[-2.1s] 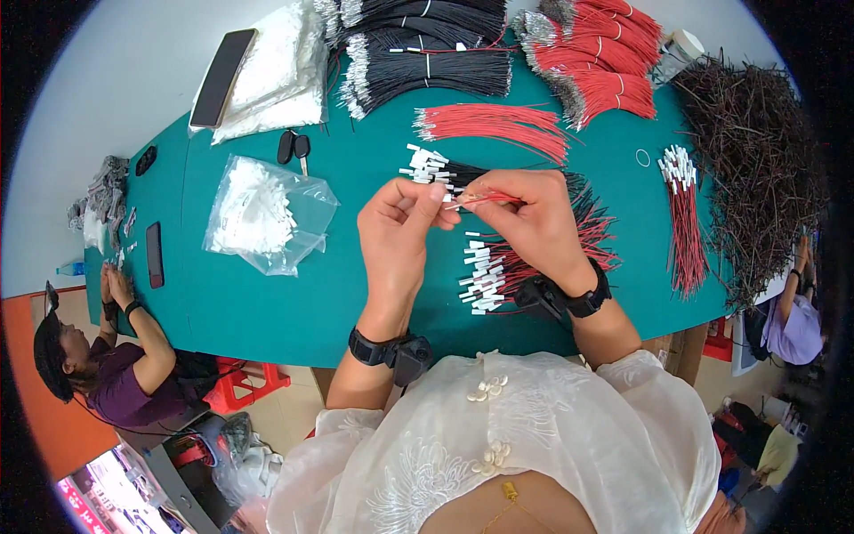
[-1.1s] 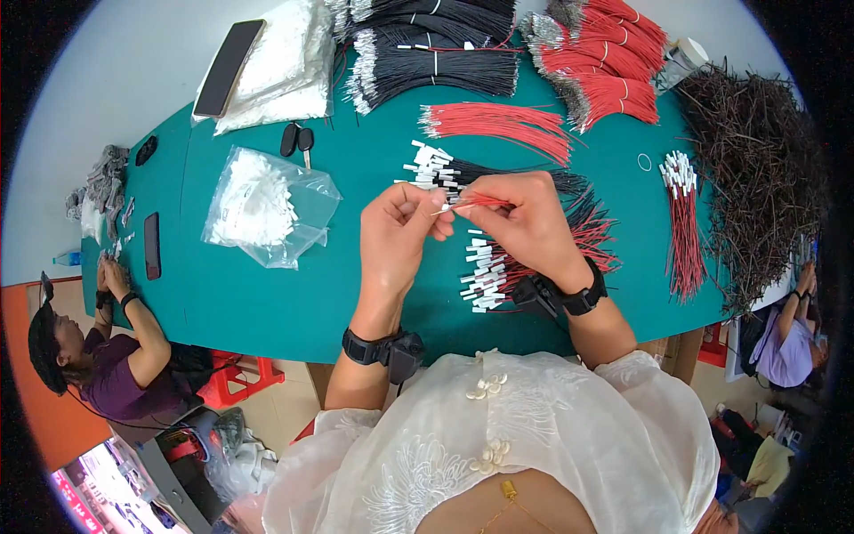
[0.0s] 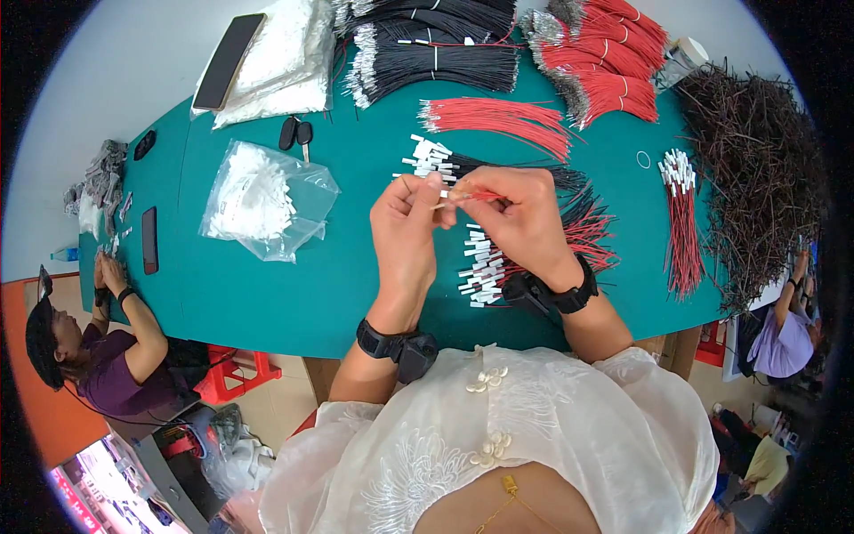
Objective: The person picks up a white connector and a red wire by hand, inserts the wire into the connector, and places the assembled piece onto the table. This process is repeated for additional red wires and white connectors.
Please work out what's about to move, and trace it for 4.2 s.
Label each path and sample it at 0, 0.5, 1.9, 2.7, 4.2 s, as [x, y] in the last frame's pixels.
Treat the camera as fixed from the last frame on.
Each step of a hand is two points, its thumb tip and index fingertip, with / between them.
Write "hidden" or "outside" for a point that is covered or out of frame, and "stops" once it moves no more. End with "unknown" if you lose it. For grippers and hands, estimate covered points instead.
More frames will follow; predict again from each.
small bunch of red wires: [483, 196] [483, 190] [495, 168] [494, 170] [509, 156]
left hand: [433, 175]/[438, 192] [412, 169]/[422, 185] [431, 169]/[424, 164] [432, 182]/[432, 174] [416, 171]/[422, 169]
right hand: [464, 200]/[461, 193] [471, 196]/[476, 199] [481, 175]/[486, 184] [466, 184]/[471, 187] [477, 170]/[486, 171]

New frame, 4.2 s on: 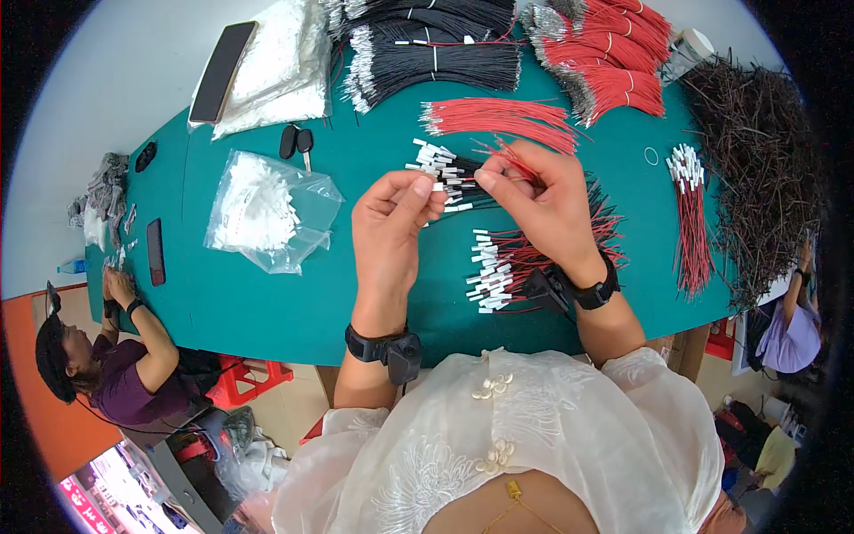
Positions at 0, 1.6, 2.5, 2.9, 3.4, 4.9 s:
small bunch of red wires: [515, 162] [493, 182] [502, 178] [491, 196] [508, 178] [510, 202]
white connector with black wire: hidden hidden [427, 226] [443, 196] [450, 198] [453, 201]
left hand: [420, 180]/[426, 176] [437, 186]/[438, 188] [418, 225]/[411, 215] [438, 198]/[439, 188] [442, 196]/[442, 187] [445, 204]/[447, 189]
right hand: [483, 178]/[492, 178] [467, 192]/[475, 186] [507, 179]/[508, 190] [476, 204]/[473, 218] [477, 194]/[475, 197] [487, 203]/[483, 191]

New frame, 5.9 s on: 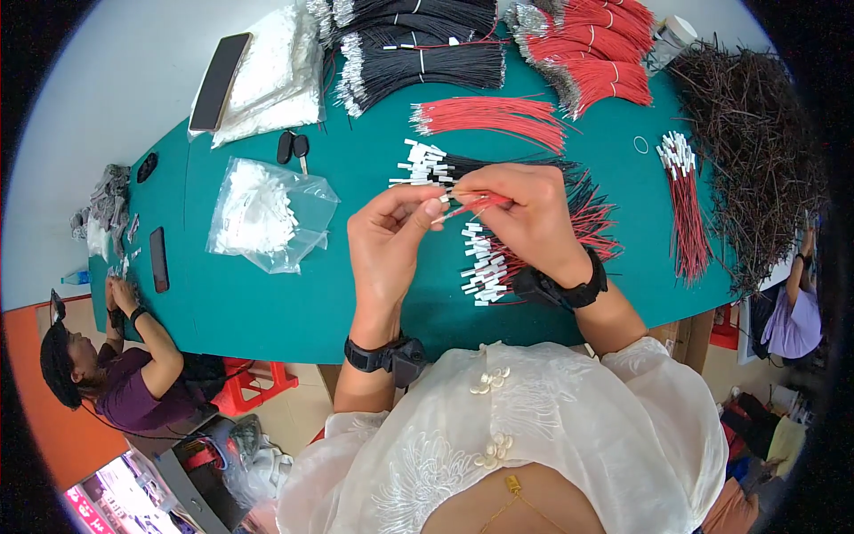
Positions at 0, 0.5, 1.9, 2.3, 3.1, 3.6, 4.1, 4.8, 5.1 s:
small bunch of red wires: [490, 200] [490, 208] [497, 196] [503, 191] [495, 181] [508, 163] [532, 134] [548, 127] [498, 158]
white connector with black wire: [444, 199] [448, 206] [450, 188] [449, 193] [435, 191] [425, 190] [291, 193] [473, 225] hidden
left hand: [435, 200]/[435, 186] [440, 205]/[441, 194] [433, 183]/[441, 181] [434, 187]/[443, 184] [416, 184]/[430, 181] [403, 183]/[417, 184] [283, 196]/[298, 185] [471, 228]/[467, 216] [462, 222]/[459, 215]
right hand: [474, 200]/[465, 186] [478, 207]/[467, 194] [473, 195]/[469, 186] [473, 196]/[470, 187] [485, 178]/[490, 190] [495, 164]/[507, 181] [525, 136]/[531, 157] [559, 141]/[561, 155] [497, 166]/[500, 185]

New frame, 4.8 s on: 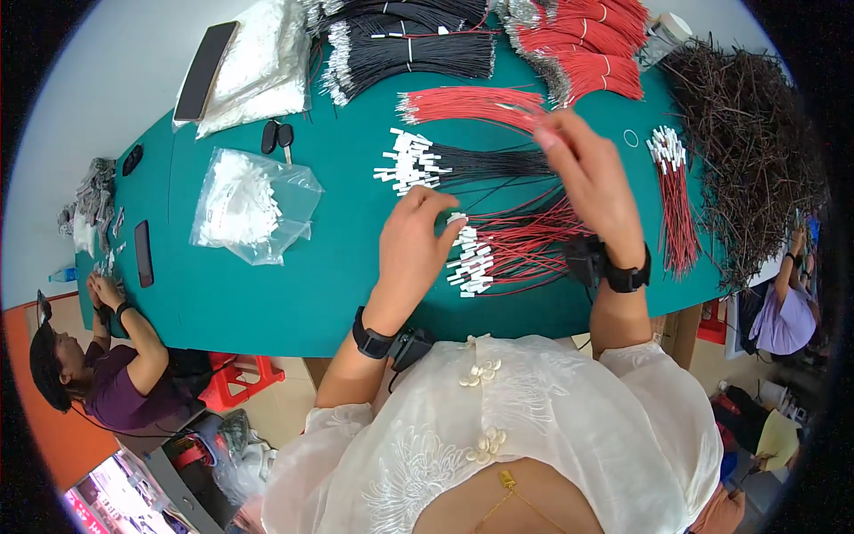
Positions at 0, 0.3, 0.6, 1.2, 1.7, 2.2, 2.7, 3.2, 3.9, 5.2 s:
small bunch of red wires: [536, 117] [484, 148] [468, 149] [473, 149] [506, 150] [493, 171] [479, 178] [488, 169] [476, 162] [507, 166]
white connector with black wire: hidden hidden [443, 190] [430, 175] [427, 171] [436, 179] [438, 185] [456, 198] hidden hidden
left hand: [456, 219]/[452, 208] [447, 213]/[443, 207] [446, 200]/[444, 191] [426, 174]/[426, 165] [423, 174]/[424, 160] [432, 184]/[431, 167] [435, 188]/[431, 174] [455, 200]/[452, 196] [420, 200]/[421, 191] [419, 188]/[416, 172]
right hand: [547, 132]/[549, 146] [483, 156]/[486, 175] [474, 161]/[478, 184] [462, 175]/[467, 189] [478, 168]/[479, 163] [476, 176]/[477, 165] [461, 180]/[466, 171] [510, 168]/[509, 163] [480, 170]/[473, 175] [467, 174]/[472, 173]

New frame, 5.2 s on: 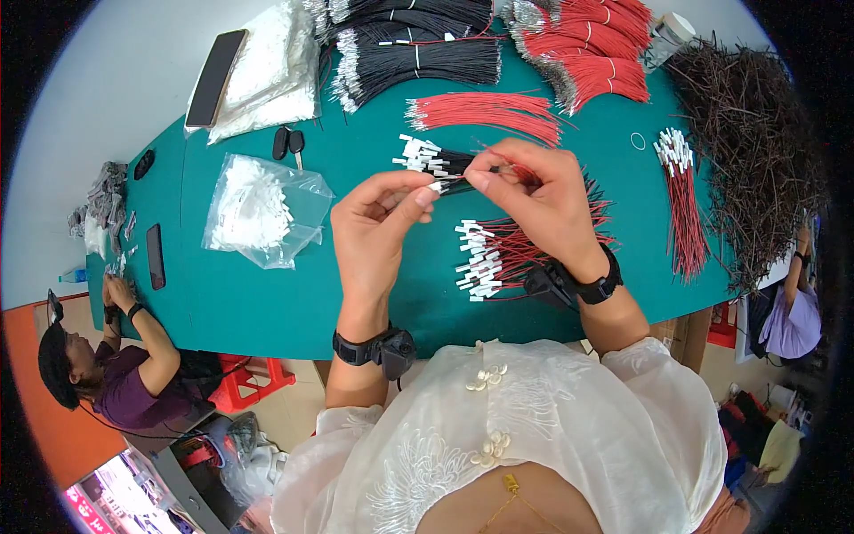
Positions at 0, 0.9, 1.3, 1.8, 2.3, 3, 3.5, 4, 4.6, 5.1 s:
small bunch of red wires: [515, 170] [493, 201] [488, 194] [519, 170] [507, 155] [466, 173] [465, 183] [492, 169] [513, 172] [510, 175]
white connector with black wire: hidden hidden hidden hidden [418, 203] [410, 194] [421, 181] [435, 190] [429, 185] [433, 184]
left hand: [429, 192]/[426, 176] [435, 197]/[433, 183] [440, 197]/[438, 185] [441, 196]/[440, 190] [413, 208]/[408, 199] [408, 198]/[404, 193] [413, 184]/[411, 170] [428, 192]/[423, 181] [418, 185]/[420, 173] [428, 193]/[417, 177]
right hand: [476, 178]/[481, 178] [478, 190]/[473, 181] [471, 194]/[467, 181] [526, 175]/[524, 177] [520, 162]/[516, 165] [464, 180]/[462, 190] [464, 190]/[462, 201] [465, 185]/[466, 184] [477, 183]/[478, 174] [476, 183]/[476, 174]

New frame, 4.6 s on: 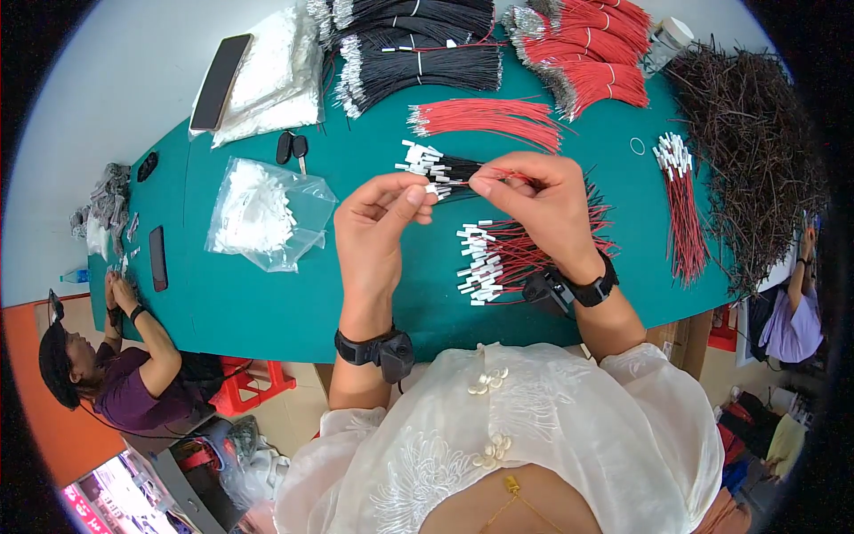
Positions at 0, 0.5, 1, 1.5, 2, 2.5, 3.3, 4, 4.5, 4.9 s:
small bunch of red wires: [514, 176] [511, 179] [509, 185] [503, 178] [495, 185] [517, 174] [499, 182] stops
white connector with black wire: [431, 190] [435, 188] [434, 193] [446, 195] [447, 200] [420, 200] hidden hidden hidden hidden
white connector with black wire: hidden hidden hidden hidden hidden hidden [426, 209] [437, 195] stops
left hand: [420, 189]/[422, 178] [430, 198]/[420, 181] [436, 202]/[425, 184] [439, 207]/[433, 190] [440, 211]/[436, 194] [425, 206]/[419, 189] [417, 212]/[413, 203] [430, 203]/[428, 191] [434, 200]/[432, 190] unknown
right hand: [479, 187]/[479, 179] [478, 187]/[477, 178] [476, 188]/[478, 180] [468, 194]/[471, 188] [466, 198]/[470, 193] [490, 183]/[488, 185] [507, 179]/[508, 182] [464, 192]/[469, 191] stops

